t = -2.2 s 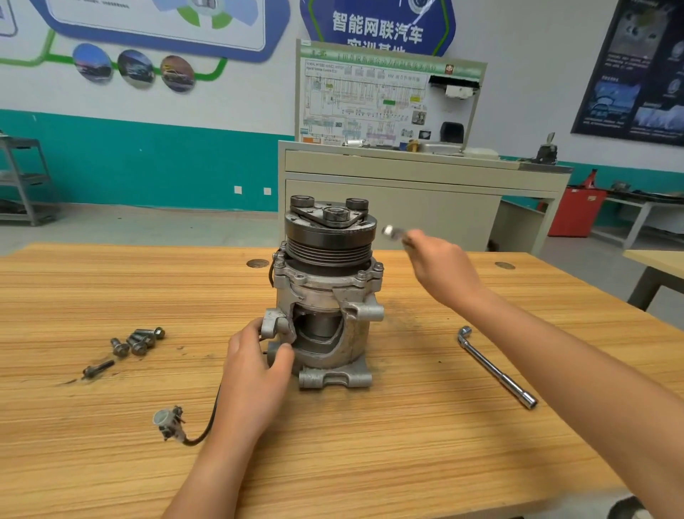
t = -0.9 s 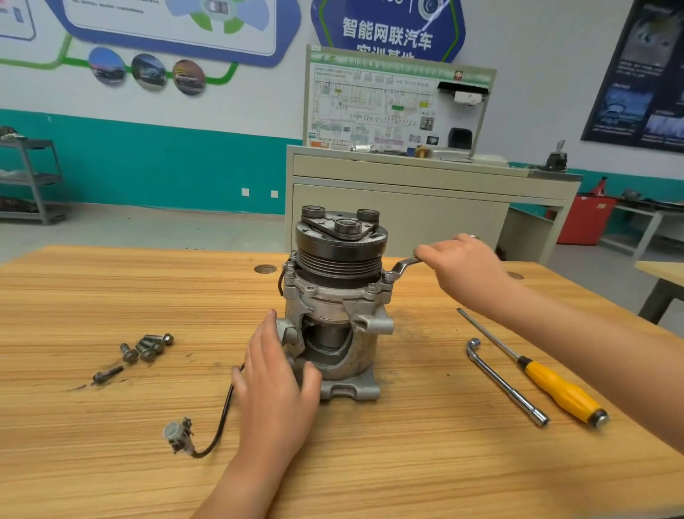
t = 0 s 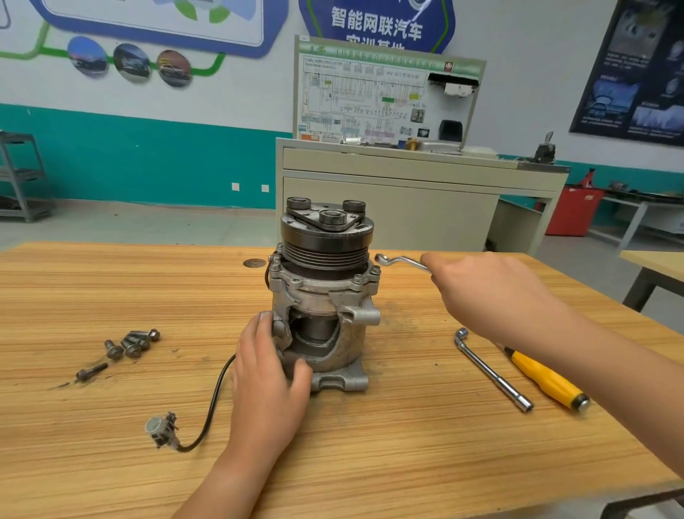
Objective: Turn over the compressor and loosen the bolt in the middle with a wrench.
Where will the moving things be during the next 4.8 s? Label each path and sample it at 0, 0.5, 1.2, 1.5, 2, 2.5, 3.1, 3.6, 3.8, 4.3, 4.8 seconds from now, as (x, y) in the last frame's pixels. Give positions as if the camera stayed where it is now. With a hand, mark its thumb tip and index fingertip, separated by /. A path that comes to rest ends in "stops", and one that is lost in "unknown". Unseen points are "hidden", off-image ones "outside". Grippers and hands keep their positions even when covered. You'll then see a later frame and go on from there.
silver offset ring wrench: (418, 264) (401, 266) (394, 250) (432, 213) (410, 272) (402, 265) (405, 258) (419, 211) (420, 238) (398, 268) (402, 254)
left hand: (297, 359)/(267, 309) (306, 361)/(272, 307) (310, 361)/(271, 303) (309, 359)/(269, 299) (308, 361)/(272, 300) (309, 363)/(276, 301) (299, 344)/(257, 301) (293, 338)/(257, 299) (294, 339)/(255, 301) stops
right hand: (449, 270)/(431, 263) (432, 271)/(410, 247) (422, 250)/(412, 244) (422, 225)/(422, 216) (438, 279)/(416, 262) (436, 273)/(413, 246) (439, 256)/(409, 239) (411, 226)/(406, 203) (433, 254)/(417, 231) (436, 285)/(406, 245) (431, 250)/(405, 242)

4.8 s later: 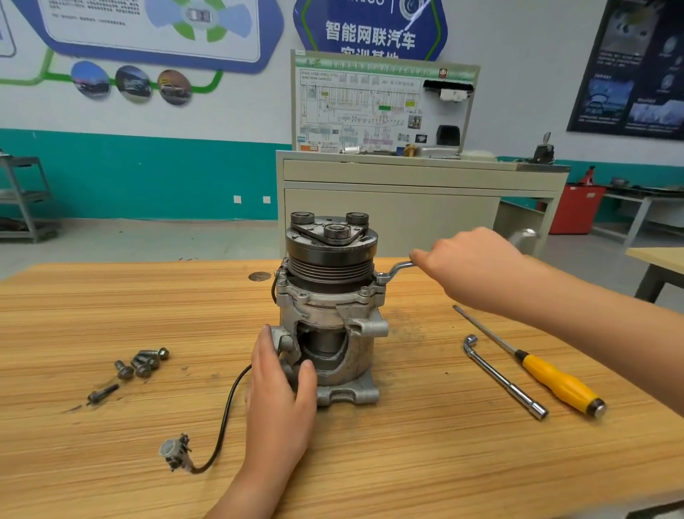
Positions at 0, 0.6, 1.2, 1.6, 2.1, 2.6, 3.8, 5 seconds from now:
silver offset ring wrench: (407, 264) (447, 216) (400, 276) (397, 263) (441, 224) (410, 274) (423, 265) (387, 246)
right hand: (436, 258)/(409, 251) (439, 235)/(435, 227) (431, 285)/(408, 249) (424, 254)/(398, 247) (445, 241)/(449, 237) (452, 280)/(415, 253) (450, 278)/(419, 243) (405, 240)/(389, 230)

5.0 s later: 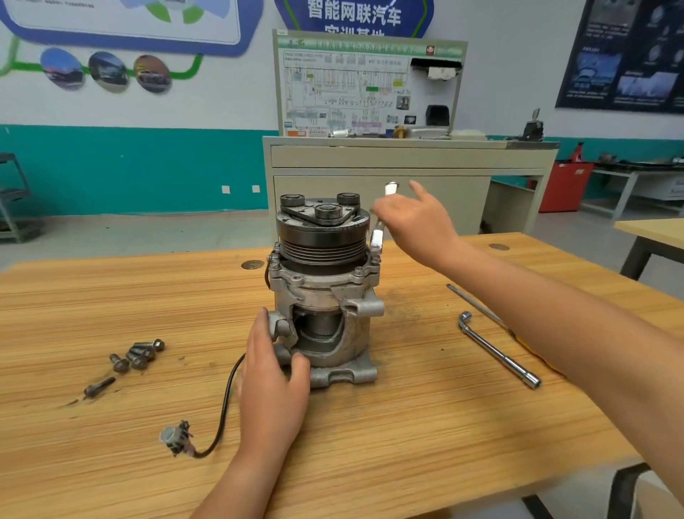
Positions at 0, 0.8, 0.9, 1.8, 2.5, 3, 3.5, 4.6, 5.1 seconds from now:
silver offset ring wrench: (379, 227) (397, 254) (398, 254) (406, 251) (414, 197) (405, 254) (409, 250) (405, 257) (401, 254)
right hand: (398, 220)/(381, 210) (448, 269)/(402, 228) (451, 268)/(406, 233) (445, 244)/(392, 222) (405, 216)/(402, 196) (449, 262)/(412, 242) (448, 247)/(409, 231) (444, 265)/(417, 253) (425, 259)/(410, 251)

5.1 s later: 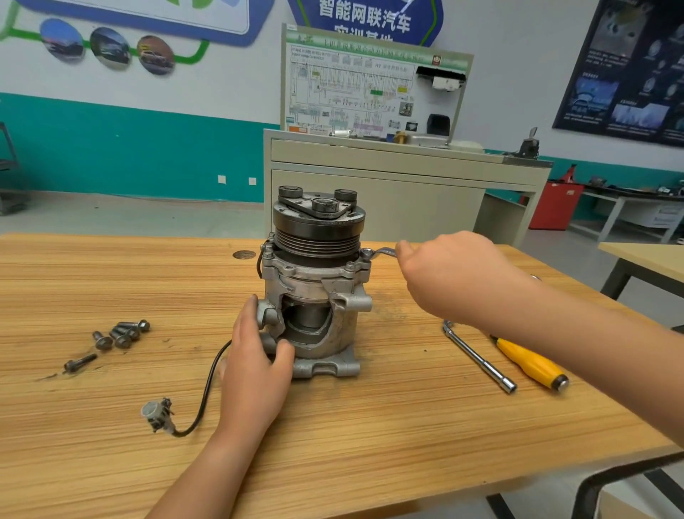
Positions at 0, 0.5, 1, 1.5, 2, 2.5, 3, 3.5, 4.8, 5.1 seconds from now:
silver offset ring wrench: (392, 253) (366, 226) (412, 249) (389, 251) (373, 233) (419, 235) (396, 254) (376, 233) (390, 251) (397, 248)
right hand: (415, 259)/(401, 250) (393, 229)/(376, 222) (433, 261)/(408, 227) (397, 263)/(399, 253) (389, 233)/(375, 220) (434, 244)/(426, 237) (414, 264)/(409, 263) (397, 231)/(386, 226) (422, 263)/(402, 251) (420, 253)/(389, 224)

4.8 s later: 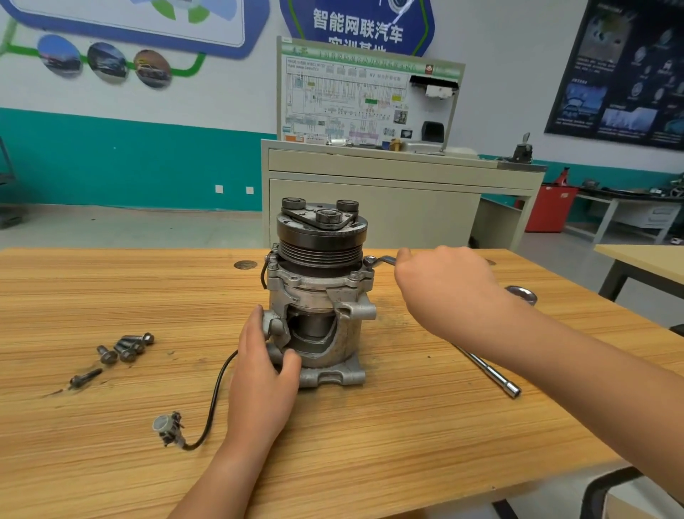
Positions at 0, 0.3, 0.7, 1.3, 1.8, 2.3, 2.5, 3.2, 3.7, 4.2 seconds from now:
silver offset ring wrench: (392, 260) (399, 256) (381, 250) (411, 260) (397, 260) (391, 244) (372, 239) (397, 262) (403, 255) (396, 213)
right hand: (424, 272)/(404, 260) (422, 261)/(390, 233) (397, 245)/(381, 241) (418, 272)/(405, 249) (418, 264)/(406, 252) (426, 241)/(406, 235) (386, 240)/(367, 230) (434, 270)/(411, 259) (429, 253)/(415, 247) (391, 215)/(385, 198)

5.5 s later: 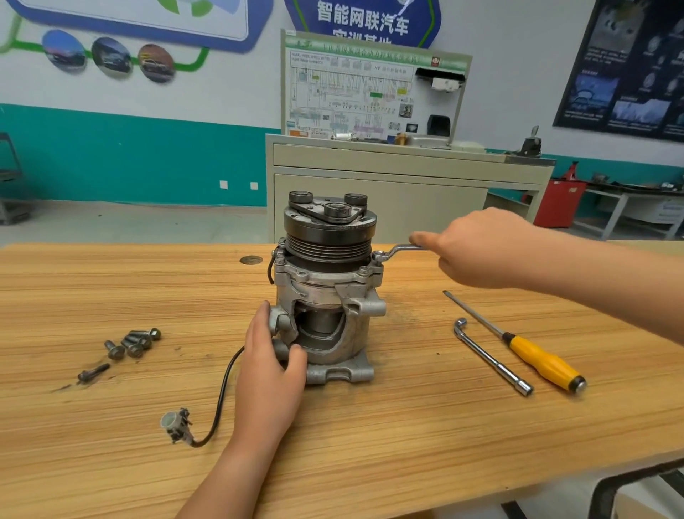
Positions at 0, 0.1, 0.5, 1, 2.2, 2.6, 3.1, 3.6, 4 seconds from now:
silver offset ring wrench: (409, 247) (406, 243) (385, 231) (412, 255) (382, 239) (432, 211) (405, 256) (408, 250) (383, 236)
right hand: (432, 239)/(398, 224) (432, 230)/(401, 222) (388, 225)/(378, 208) (455, 267)/(409, 234) (406, 238)/(389, 236) (438, 230)/(427, 196) (434, 268)/(420, 270) (441, 249)/(407, 232) (406, 230)/(395, 227)

